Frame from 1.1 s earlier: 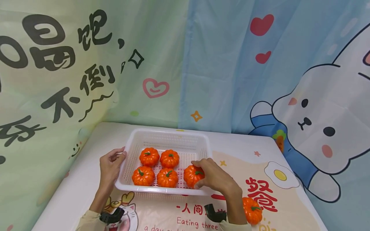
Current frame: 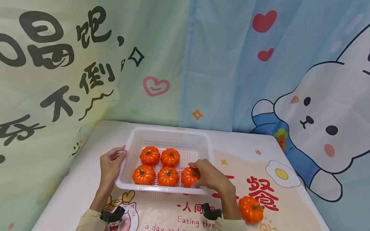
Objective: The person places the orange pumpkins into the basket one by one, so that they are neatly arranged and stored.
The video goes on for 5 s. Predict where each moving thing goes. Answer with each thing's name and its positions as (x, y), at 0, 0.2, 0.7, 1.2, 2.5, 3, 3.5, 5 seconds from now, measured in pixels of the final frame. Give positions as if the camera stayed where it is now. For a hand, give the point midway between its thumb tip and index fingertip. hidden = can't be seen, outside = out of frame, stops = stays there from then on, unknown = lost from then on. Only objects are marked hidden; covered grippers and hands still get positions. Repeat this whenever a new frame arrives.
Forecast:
right hand: (195, 174) (194, 174) (193, 175) (192, 175) (193, 175) (195, 173) (200, 171) (239, 181)

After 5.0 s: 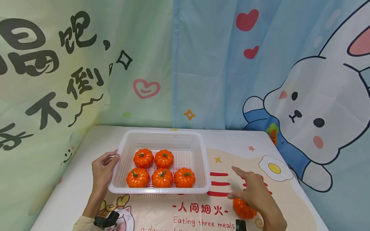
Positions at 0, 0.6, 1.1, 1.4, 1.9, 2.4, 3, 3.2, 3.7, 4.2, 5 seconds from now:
small orange pumpkin: (245, 206) (245, 206) (245, 206) (245, 206) (245, 205) (245, 205) (245, 204) (244, 203) (243, 202) (240, 200) (239, 198)
right hand: (232, 178) (242, 188) (244, 196) (245, 197) (245, 200) (244, 200) (243, 199) (243, 198) (241, 197) (240, 194) (238, 193)

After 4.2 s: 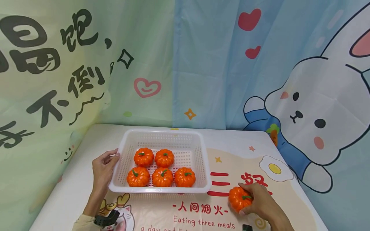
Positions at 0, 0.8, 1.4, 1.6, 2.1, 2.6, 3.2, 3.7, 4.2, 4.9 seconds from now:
small orange pumpkin: (241, 200) (239, 198) (237, 195) (236, 193) (232, 190) (232, 188) (230, 186) (227, 181) (222, 175) (215, 169)
right hand: (240, 195) (238, 193) (236, 191) (235, 189) (232, 186) (233, 183) (230, 182) (227, 177) (223, 172) (216, 167)

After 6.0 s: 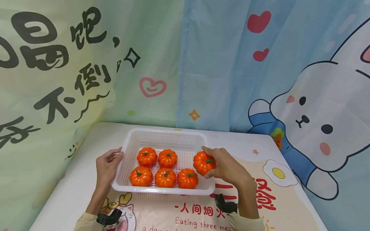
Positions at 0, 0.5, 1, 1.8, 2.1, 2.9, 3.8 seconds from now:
small orange pumpkin: (205, 163) (200, 161) (196, 159) (192, 157) (188, 157) stops
right hand: (207, 161) (202, 158) (199, 156) (195, 154) (192, 155) stops

